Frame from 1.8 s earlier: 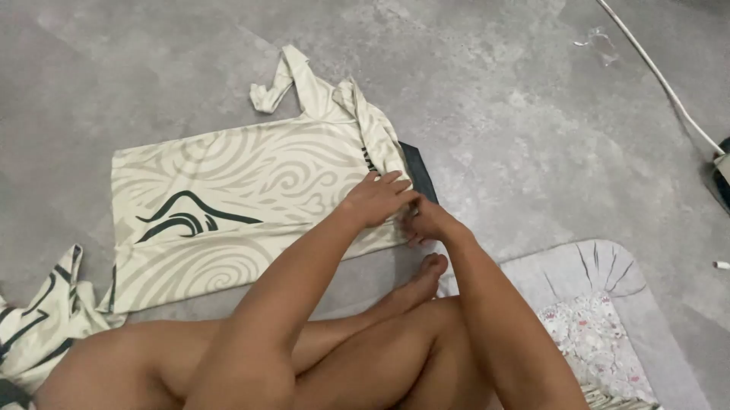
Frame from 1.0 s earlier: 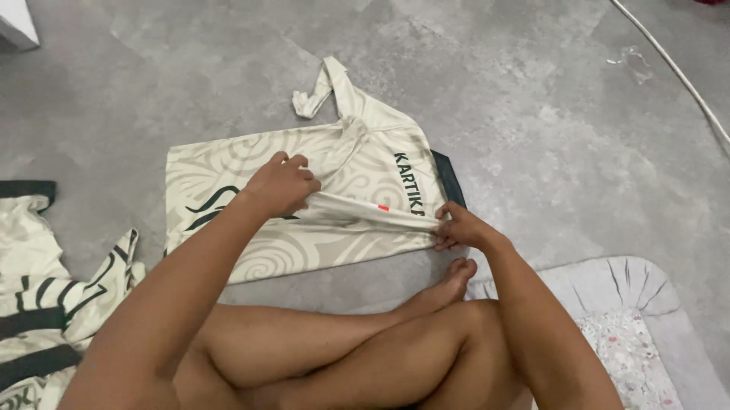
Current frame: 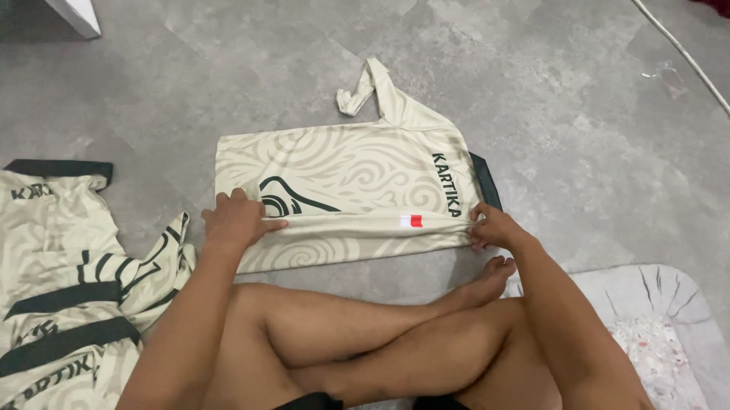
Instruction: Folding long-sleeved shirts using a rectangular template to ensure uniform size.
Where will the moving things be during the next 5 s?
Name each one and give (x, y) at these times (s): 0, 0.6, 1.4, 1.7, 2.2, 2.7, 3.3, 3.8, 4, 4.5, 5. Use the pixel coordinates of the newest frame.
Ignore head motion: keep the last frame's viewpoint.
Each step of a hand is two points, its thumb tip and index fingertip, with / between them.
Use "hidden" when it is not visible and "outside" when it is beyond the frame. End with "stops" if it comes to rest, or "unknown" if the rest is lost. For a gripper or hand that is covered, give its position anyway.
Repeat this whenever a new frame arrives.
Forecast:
left hand: (281, 226)/(260, 217) (270, 226)/(275, 214) (254, 238)/(229, 228) (238, 231)/(217, 212) (225, 242)/(224, 225) (207, 228)/(203, 204) (217, 242)/(199, 218) (223, 250)/(206, 235) (222, 242)/(203, 224) (235, 224)/(233, 214) (229, 216)/(223, 215)
right hand: (473, 232)/(473, 224) (461, 231)/(475, 224) (465, 229)/(473, 221) (469, 229)/(472, 221) (472, 237)/(476, 232) (476, 234)/(473, 230) (489, 233)/(482, 235) (475, 232)/(479, 225) (476, 230)/(478, 223) (475, 228)/(476, 220) (477, 223)/(478, 213)

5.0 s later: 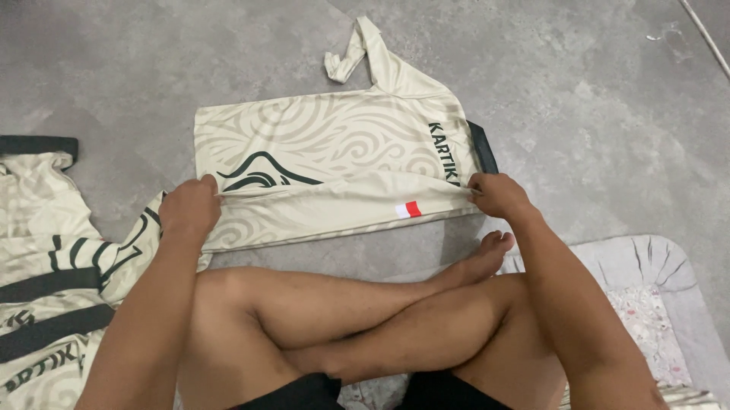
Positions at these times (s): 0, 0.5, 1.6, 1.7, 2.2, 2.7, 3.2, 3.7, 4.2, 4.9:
cream patterned long-sleeved shirt: (340, 165) (340, 166) (342, 170) (340, 170) (339, 170) (341, 168) (342, 167) (344, 167) (355, 187) (349, 185)
left hand: (213, 196)/(207, 195) (230, 215)/(220, 210) (213, 215)/(193, 202) (214, 223)/(180, 212) (214, 237)/(191, 254) (210, 238)/(200, 250) (210, 234)/(199, 240) (212, 234)/(196, 228) (224, 247)/(188, 229) (225, 157)/(213, 132)
right hand: (471, 198)/(472, 189) (467, 202)/(471, 197) (468, 216)/(466, 210) (470, 210)/(467, 208) (463, 207)/(469, 205) (480, 198)/(500, 186) (476, 197)/(500, 190) (486, 205)/(504, 192) (504, 231)/(523, 207) (491, 151)/(500, 142)

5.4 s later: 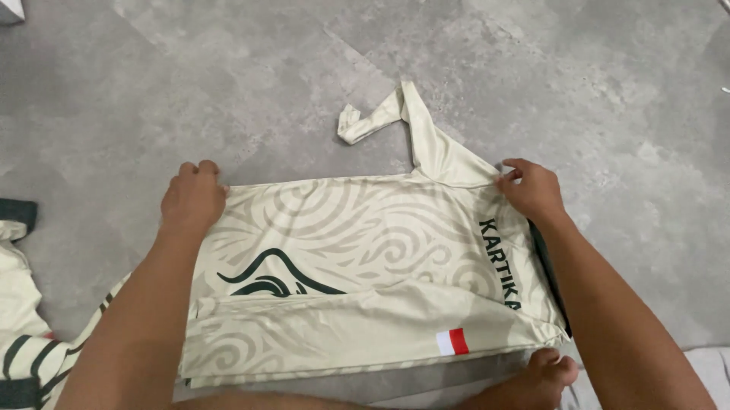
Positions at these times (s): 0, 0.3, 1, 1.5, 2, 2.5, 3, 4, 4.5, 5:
cream patterned long-sleeved shirt: (371, 271) (373, 272) (370, 314) (376, 323) (380, 314) (388, 324) (390, 336) (380, 327) (381, 326) (378, 319)
left hand: (216, 187)/(208, 174) (209, 182)/(209, 180) (209, 301)/(207, 296) (271, 321)/(272, 286) (307, 307)/(312, 279) (322, 302)/(318, 279) (320, 309)/(311, 281) (208, 283)/(183, 266) (212, 288)/(217, 274) (210, 284)/(213, 269)
right hand: (502, 182)/(505, 166) (522, 175)/(521, 172) (510, 262)/(513, 234) (497, 244)/(502, 215) (437, 218)/(431, 203) (430, 362)/(429, 306) (434, 402)/(404, 385) (539, 269)/(542, 253) (544, 258)/(539, 251) (544, 262)/(538, 244)

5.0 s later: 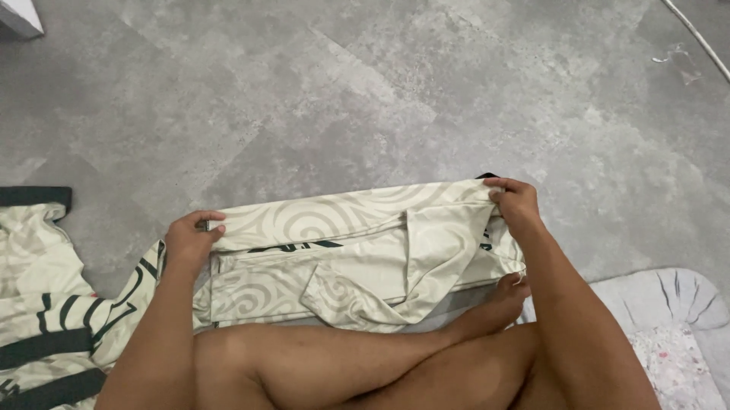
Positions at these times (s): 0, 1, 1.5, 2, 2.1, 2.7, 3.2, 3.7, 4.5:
left hand: (221, 231)/(222, 220) (215, 227)/(210, 213) (212, 220)/(204, 216) (215, 226)/(203, 209) (210, 227)/(192, 215) (226, 234)/(207, 219) (242, 244)/(239, 227) (240, 228)/(236, 211) (216, 211)/(212, 209)
right hand: (496, 198)/(490, 184) (497, 196)/(488, 183) (497, 203)/(486, 187) (487, 193)/(486, 189) (469, 195)/(473, 186) (412, 235)/(410, 227) (411, 229)/(412, 226) (450, 210)/(455, 192) (452, 202)/(466, 182)

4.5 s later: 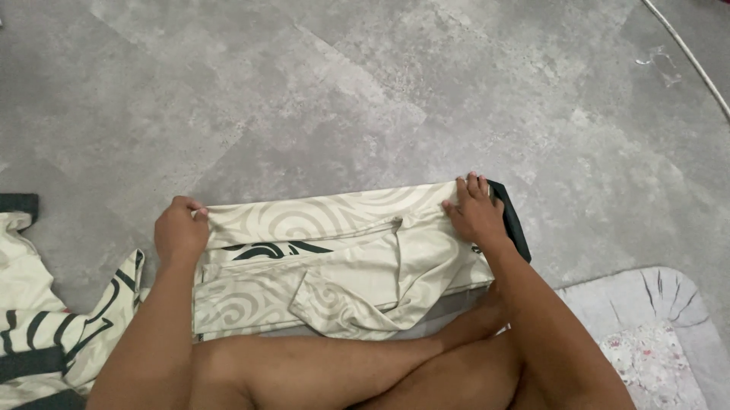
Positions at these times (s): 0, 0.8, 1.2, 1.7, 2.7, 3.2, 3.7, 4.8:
cream patterned long-sleeved shirt: (356, 256) (366, 249) (367, 252) (361, 253) (354, 255) (360, 254) (360, 254) (429, 235)
left hand: (201, 214)/(197, 212) (358, 311)/(374, 282) (346, 295)/(345, 280) (262, 249)/(255, 237) (187, 223)/(176, 223) (201, 236)/(178, 223) (212, 233)/(188, 208) (279, 242)/(287, 232)
right hand: (446, 202)/(460, 181) (426, 227)/(424, 198) (435, 217)/(425, 202) (448, 216)/(447, 205) (473, 193)/(471, 182) (407, 230)/(421, 197) (425, 213)/(450, 186) (377, 252)/(396, 218)

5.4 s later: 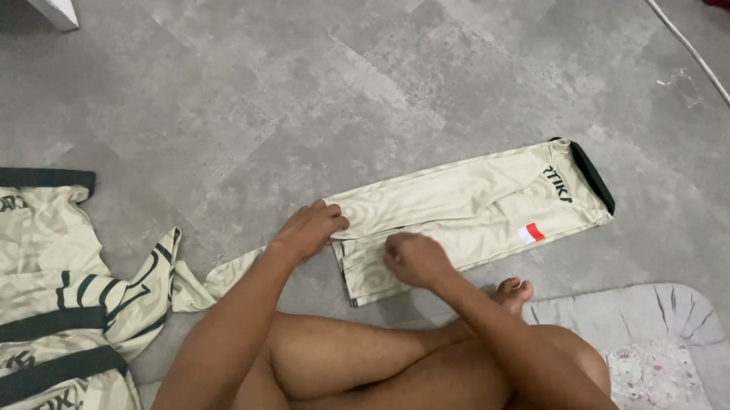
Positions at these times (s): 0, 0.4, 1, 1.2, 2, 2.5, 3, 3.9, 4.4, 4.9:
left hand: (327, 241)/(341, 229) (328, 236)/(341, 228) (334, 232)/(343, 230) (330, 233)/(341, 228) (317, 221)/(328, 225) (341, 216)/(349, 218) (371, 208)/(375, 205) (360, 193)/(365, 168) (356, 227)/(357, 217) (353, 231)/(357, 225)
right hand: (388, 259)/(395, 255) (345, 281)/(371, 269) (359, 276)/(361, 264) (350, 277)/(360, 262) (352, 269)/(347, 262) (349, 269)/(365, 253) (375, 258)/(387, 234) (387, 258)/(396, 229) (360, 272)/(366, 260) (386, 264)/(400, 253)

